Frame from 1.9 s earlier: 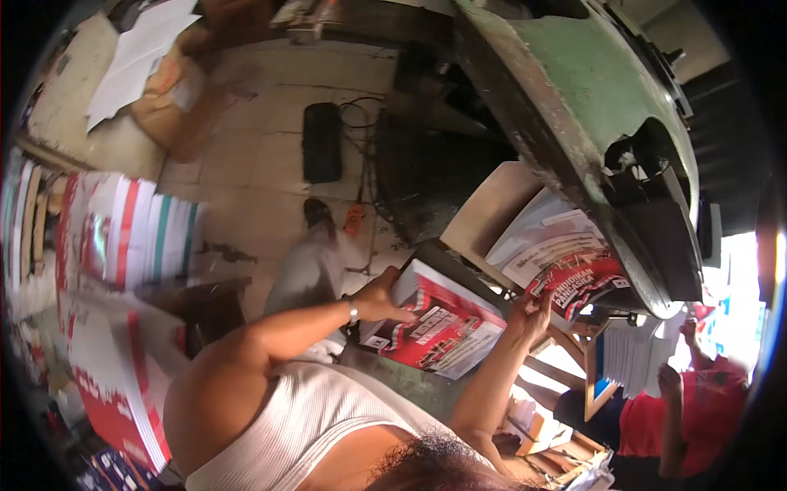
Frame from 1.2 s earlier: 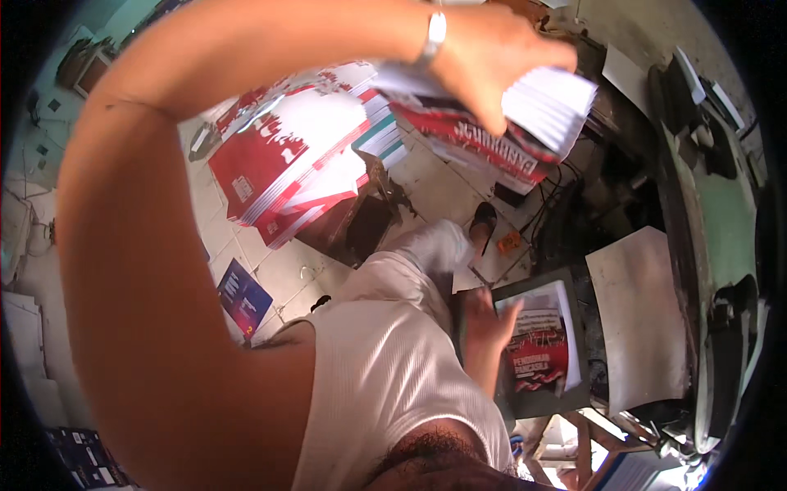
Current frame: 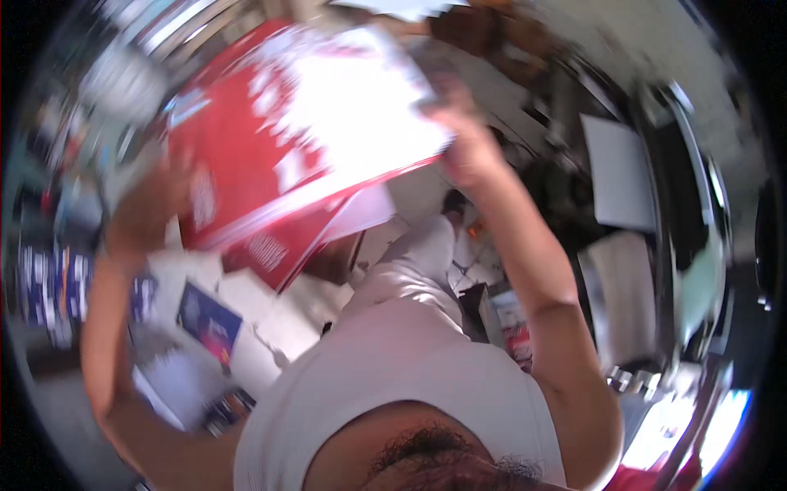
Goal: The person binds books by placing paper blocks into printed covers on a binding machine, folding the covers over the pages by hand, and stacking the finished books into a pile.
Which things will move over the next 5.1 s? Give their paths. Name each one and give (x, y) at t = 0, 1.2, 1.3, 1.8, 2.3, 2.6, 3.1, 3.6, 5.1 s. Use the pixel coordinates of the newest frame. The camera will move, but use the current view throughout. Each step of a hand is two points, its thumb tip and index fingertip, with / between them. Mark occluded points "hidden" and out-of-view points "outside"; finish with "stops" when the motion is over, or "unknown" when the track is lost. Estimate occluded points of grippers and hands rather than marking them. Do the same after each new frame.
stack of red and white books: (307, 129) (380, 134) stops
red and white book: hidden (620, 265) (632, 277) (642, 304) (603, 314) (541, 317) (521, 319) (523, 317) (539, 297)
red and white book: hidden (600, 99) (602, 100) (615, 113) (615, 113) (615, 113) (615, 113) (615, 113) (633, 223)
left hand: (194, 252)/(190, 198) (610, 161)/(615, 139) (608, 164)/(612, 140) (580, 156)/(595, 143) (487, 302)/(501, 265) (474, 280)/(486, 258) (467, 285)/(466, 276) (467, 287)/(479, 273) (597, 148)/(603, 140)
right hand: (428, 109)/(438, 83) (638, 307)/(639, 288) (641, 311)/(643, 291) (647, 323)/(655, 305) (580, 339)/(579, 339) (524, 339)/(518, 361) (507, 351)/(515, 364) (481, 290)/(507, 271) (651, 255)/(653, 238)

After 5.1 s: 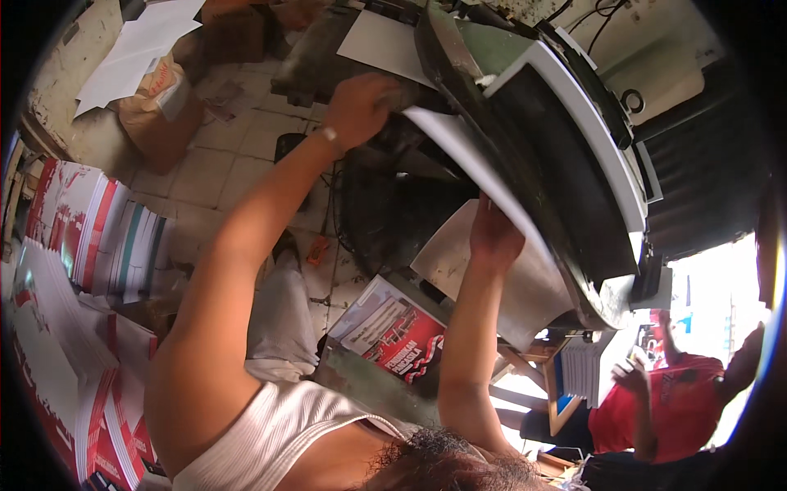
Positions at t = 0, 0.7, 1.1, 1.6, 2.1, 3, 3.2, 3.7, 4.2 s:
red and white book: (486, 172) (547, 248) (576, 283) (453, 305) (402, 335) (395, 333) (399, 338) (397, 332) (396, 332)
red and white book: (384, 47) (389, 33) (373, 152) (373, 152) (373, 152) (373, 152) (373, 152) (373, 152) (456, 211)
left hand: (390, 102)/(395, 86) (445, 108)/(437, 78) (393, 188)/(387, 155) (348, 302)/(337, 286) (342, 338)/(330, 323) (332, 336)/(325, 317) (332, 337)/(329, 317) (334, 336)/(326, 323) (345, 209)/(344, 188)
right hand: (529, 205)/(524, 179) (562, 262)/(561, 240) (565, 276)/(567, 253) (440, 339)/(437, 339) (414, 371)/(432, 366) (391, 361)/(439, 343) (346, 340)/(360, 309) (409, 370)/(436, 361) (486, 302)/(492, 288)

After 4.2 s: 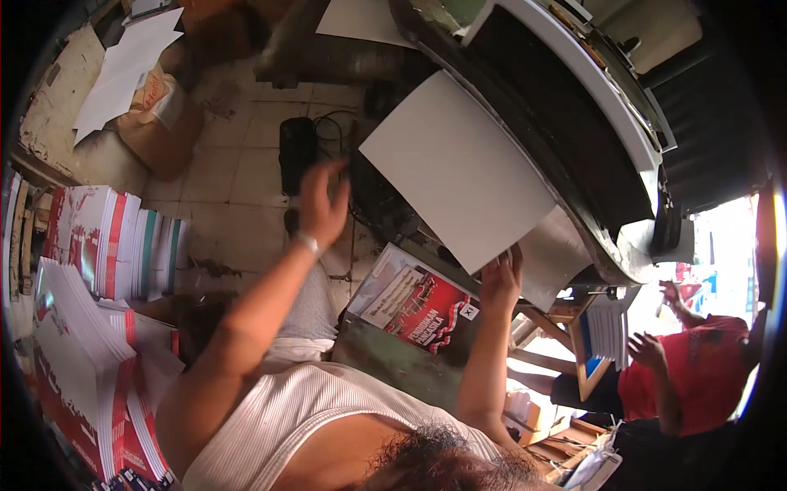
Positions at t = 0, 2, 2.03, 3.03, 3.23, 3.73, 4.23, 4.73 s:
red and white book: (457, 169) (426, 310) (426, 308) (418, 304) stops
red and white book: (363, 20) (363, 20) (363, 20) (363, 20) (363, 20) (363, 20) (461, 180) (541, 185)
red and white book: hidden hidden hidden hidden hidden hidden (371, 19) (359, 5)
left hand: (345, 182)/(341, 162) (359, 311)/(345, 297) (358, 312)/(344, 299) (353, 315)/(347, 297) (346, 311)/(345, 296) (351, 312)/(342, 289) (355, 181)/(349, 166) (421, 57)/(408, 34)
right hand: (503, 261)/(508, 246) (440, 336)/(461, 332) (440, 337)/(461, 334) (406, 327)/(444, 301) (366, 313)/(377, 280) (442, 340)/(468, 316) (507, 200)/(496, 177) (560, 191)/(557, 163)

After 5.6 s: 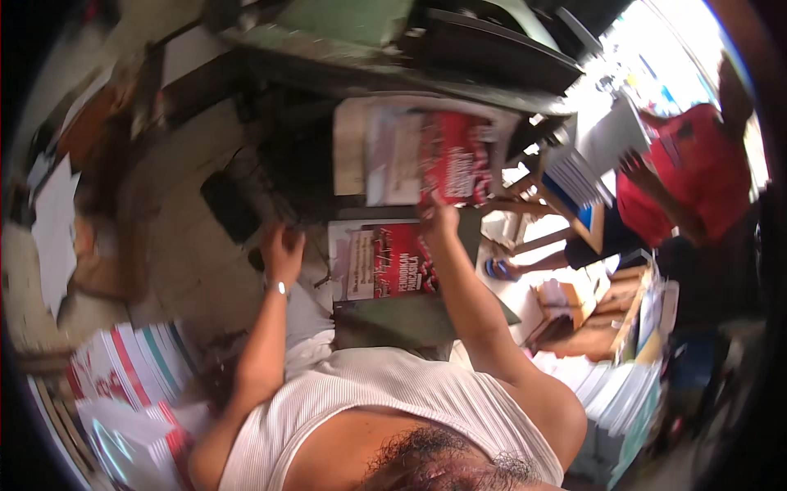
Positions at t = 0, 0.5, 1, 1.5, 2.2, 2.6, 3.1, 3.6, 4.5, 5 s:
red and white book: (430, 157) (373, 257) (380, 260) (389, 261) (388, 262) (383, 265) (383, 265) (383, 265) hidden hidden
red and white book: (191, 52) (191, 52) (191, 52) (191, 52) (191, 52) (327, 130) (387, 107) (434, 126) (393, 252) (387, 265)
left hand: (304, 233)/(287, 218) (342, 290)/(320, 283) (346, 301)/(329, 292) (348, 305)/(330, 284) (356, 302)/(335, 280) (219, 177)/(215, 170) (267, 76)/(252, 63) (243, 103)/(231, 80) (302, 272)/(287, 259) (348, 235)/(345, 226)
right hand: (429, 193)/(434, 189) (424, 272)/(457, 261) (421, 275)/(433, 270) (354, 301)/(344, 275) (424, 242)/(435, 203) (380, 113)/(360, 101) (442, 97)/(420, 75) (469, 111)/(451, 91) (401, 217)/(391, 201) (382, 229)/(385, 222)

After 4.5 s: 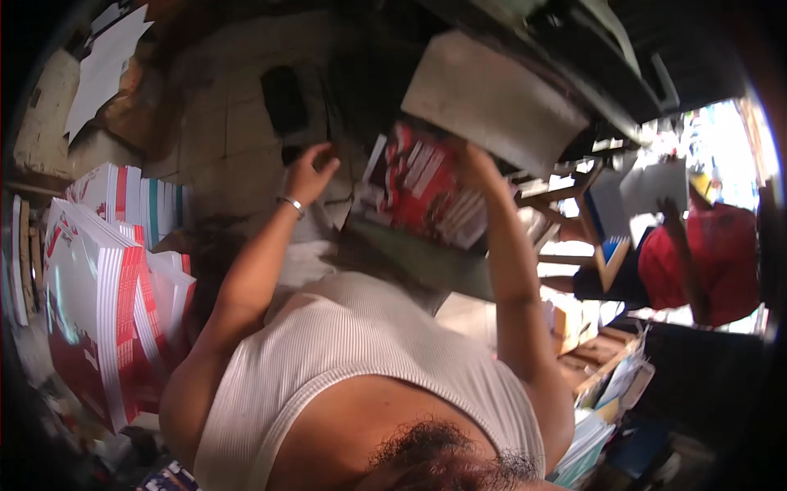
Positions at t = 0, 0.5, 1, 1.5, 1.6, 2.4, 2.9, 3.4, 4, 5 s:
red and white book: (428, 184) (414, 189) (404, 191) (403, 191) (405, 190) (410, 196) (410, 196) (410, 196) (410, 196) hidden
red and white book: outside outside outside outside outside (469, 10) (480, 71) (536, 86) (453, 149) (418, 192)
left hand: (335, 166)/(327, 150) (391, 157)/(391, 149) (397, 160)/(398, 154) (397, 160)/(399, 155) (397, 164)/(400, 157) outside outside (410, 170)/(415, 113) (330, 170)/(319, 148) (392, 158)/(392, 142)
right hand: (447, 159)/(444, 142) (424, 165)/(429, 160) (567, 168)/(609, 170) (604, 138)/(653, 146) (554, 124)/(585, 122) (499, 46)/(493, 30) (525, 64)/(518, 41) (569, 98)/(560, 71) (499, 154)/(498, 145) (436, 175)/(453, 167)

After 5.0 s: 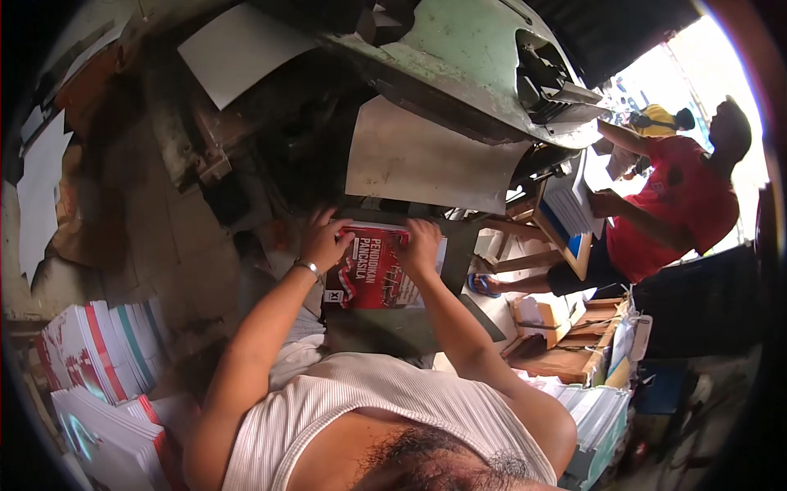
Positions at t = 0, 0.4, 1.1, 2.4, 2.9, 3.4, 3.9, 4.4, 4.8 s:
red and white book: (243, 52) (243, 52) (243, 52) (397, 84) (468, 130) (396, 261) (389, 266) (391, 272) (385, 266)
left hand: (347, 233)/(342, 216) (348, 229)/(345, 225) (355, 228)/(353, 228) (287, 52)/(266, 37) (278, 239)/(259, 219) (284, 270)/(268, 254) (342, 268)/(335, 261) (340, 235)/(341, 224) (336, 228)/(336, 222)
right hand: (394, 237)/(408, 223) (389, 232)/(398, 227) (415, 212)/(419, 205) (488, 116)/(472, 91) (471, 134)/(471, 124) (417, 226)/(413, 206) (410, 257)/(461, 235) (394, 244)/(397, 226) (389, 232)/(393, 225)

